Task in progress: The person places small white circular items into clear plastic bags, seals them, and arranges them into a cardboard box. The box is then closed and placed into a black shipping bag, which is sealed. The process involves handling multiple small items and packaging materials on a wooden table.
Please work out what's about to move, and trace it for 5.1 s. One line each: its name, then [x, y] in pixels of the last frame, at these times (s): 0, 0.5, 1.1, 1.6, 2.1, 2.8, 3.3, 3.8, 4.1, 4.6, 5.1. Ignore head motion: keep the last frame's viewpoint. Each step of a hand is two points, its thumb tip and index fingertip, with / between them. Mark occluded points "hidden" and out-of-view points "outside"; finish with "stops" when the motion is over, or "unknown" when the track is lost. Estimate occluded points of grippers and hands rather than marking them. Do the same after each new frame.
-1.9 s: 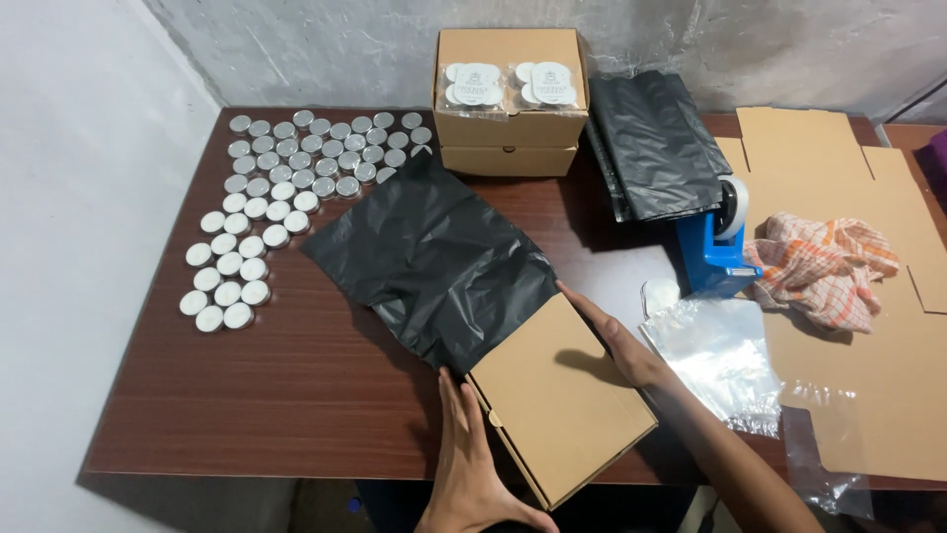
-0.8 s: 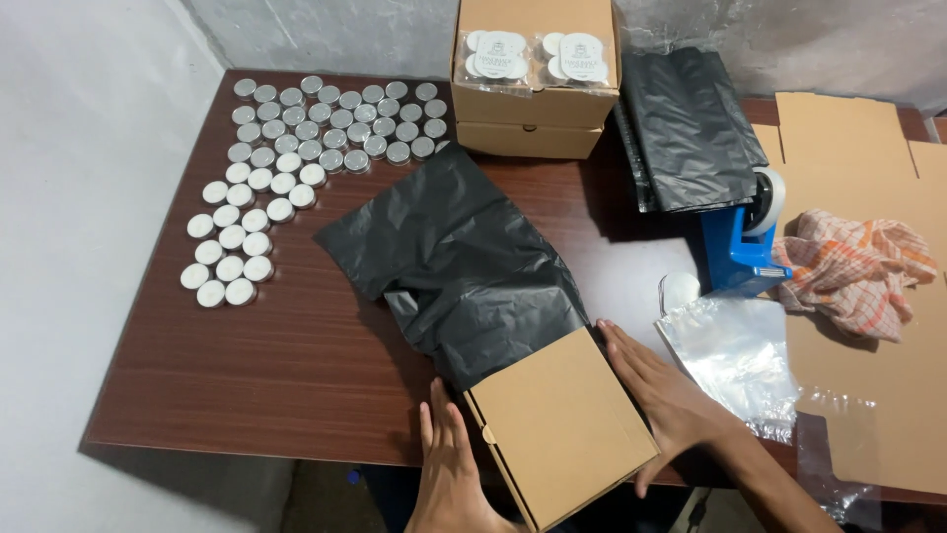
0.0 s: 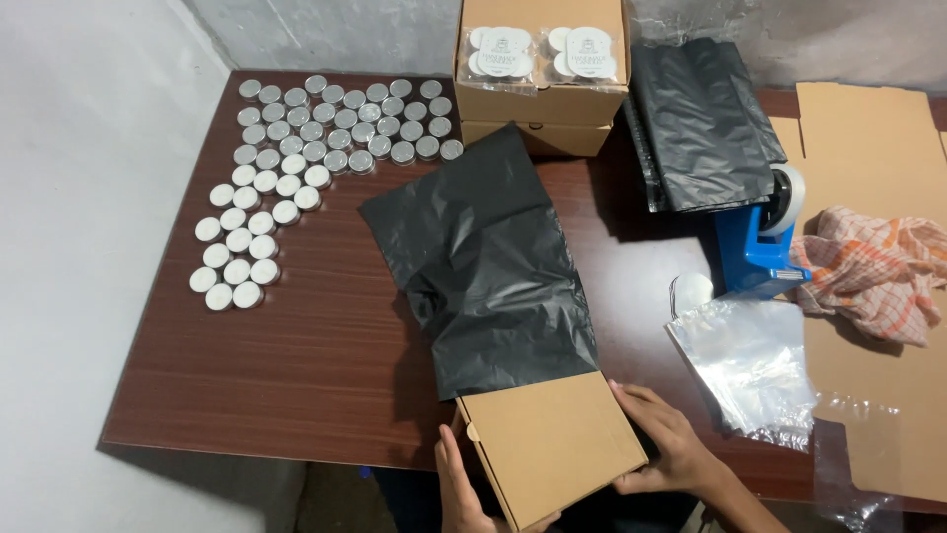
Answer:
black plastic shipping bag: [485, 269] [484, 270] [531, 286] [545, 293] [545, 299] [547, 297] [549, 294] [549, 301] [549, 308] [552, 311] [552, 286]
left hand: [567, 499]/[436, 431] [543, 519]/[436, 414] [531, 476]/[453, 387] [510, 412]/[472, 403] [468, 389]/[481, 361] [493, 350]/[494, 334] [505, 346]/[497, 310] [444, 390]/[505, 372] [480, 438]/[478, 411] [474, 399]/[479, 393] [458, 386]/[478, 378]
right hand: [611, 485]/[620, 391] [603, 482]/[596, 356] [594, 466]/[634, 363] [577, 406]/[614, 374] [612, 391]/[611, 342] [613, 350]/[607, 313] [620, 351]/[602, 294] [680, 402]/[619, 349] [658, 407]/[635, 367] [667, 355]/[632, 352] [646, 380]/[649, 344]

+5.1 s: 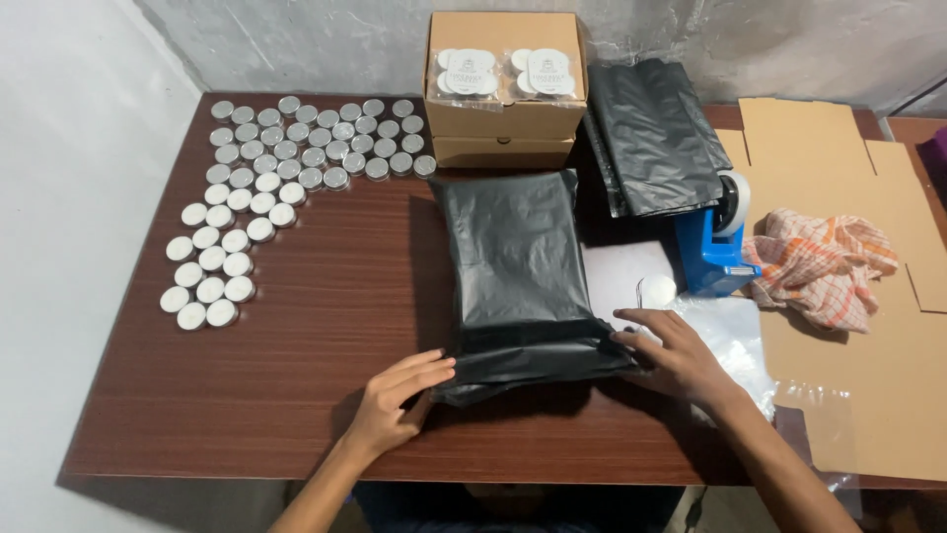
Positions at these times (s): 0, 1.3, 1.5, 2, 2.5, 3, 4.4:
black plastic shipping bag: [522, 284] [520, 283] [521, 282] [516, 267] [514, 261] [511, 260] [516, 254]
left hand: [434, 384]/[453, 374] [433, 349]/[456, 338] [421, 353]/[440, 346] [433, 329]/[431, 346] [435, 311]/[433, 334] [423, 313]/[427, 317] [495, 339]/[486, 307]
right hand: [616, 371]/[617, 335] [611, 352]/[605, 326] [609, 344]/[601, 338] [618, 311]/[618, 327] [619, 302]/[609, 316] [548, 318]/[529, 293] [758, 263]/[757, 269]

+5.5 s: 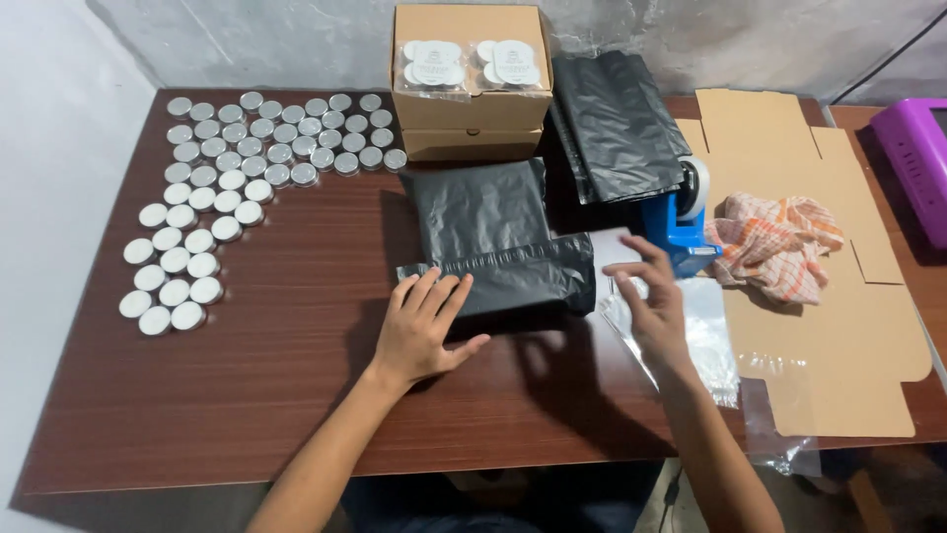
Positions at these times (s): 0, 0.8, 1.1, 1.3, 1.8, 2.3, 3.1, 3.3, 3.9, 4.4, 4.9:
black plastic shipping bag: [485, 243] [478, 243] [478, 241] [480, 240] [479, 241] [481, 244] [482, 243] [481, 243] [477, 290] [488, 338] [495, 439]
strip of clear tape: [616, 258] [509, 230] [511, 232] [510, 228] [505, 235] [503, 239] hidden hidden hidden hidden hidden
left hand: [489, 338]/[471, 281] [507, 341]/[471, 277] [505, 340]/[471, 276] [505, 340]/[471, 276] [504, 339]/[470, 276] [509, 342]/[476, 272] [514, 337]/[485, 269] [513, 337]/[487, 267] [408, 348]/[439, 296] [360, 421]/[427, 370] [434, 514]/[432, 502]
right hand: [615, 276]/[605, 271] [515, 260]/[492, 252] [517, 258]/[492, 251] [516, 257]/[492, 244] [531, 254]/[506, 230] [520, 266]/[493, 255] [515, 278]/[490, 247] [513, 282]/[487, 252] [496, 399]/[487, 329] [589, 405]/[541, 356] [595, 486]/[579, 481]

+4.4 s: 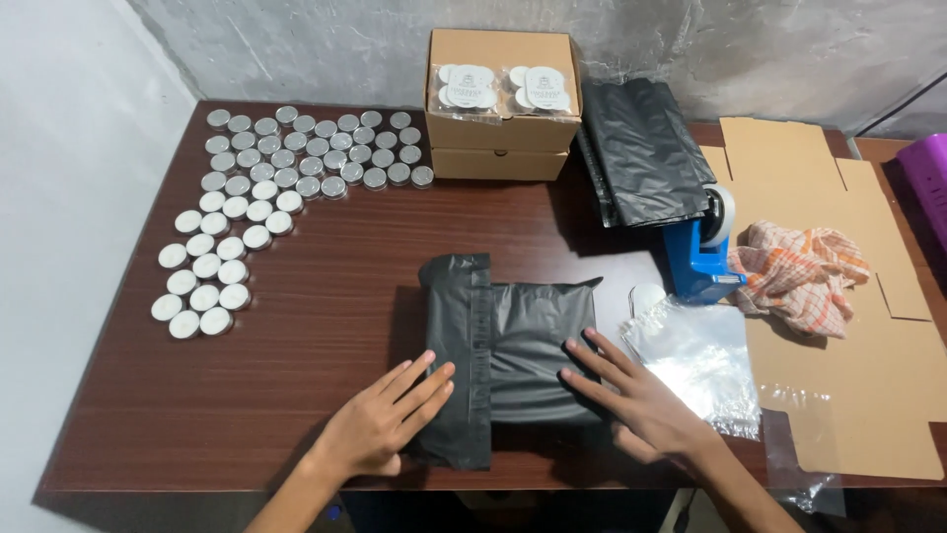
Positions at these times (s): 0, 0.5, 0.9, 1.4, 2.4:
black plastic shipping bag: [511, 355] [513, 457] [521, 459] [515, 302] [513, 280]
left hand: [381, 432]/[449, 384] [452, 531]/[450, 519] [437, 473]/[443, 467] [458, 279]/[450, 278] [418, 261]/[396, 229]
right hand: [611, 426]/[563, 375] [613, 509]/[599, 503] [623, 476]/[615, 474] [571, 265]/[586, 252] [629, 249]/[629, 224]

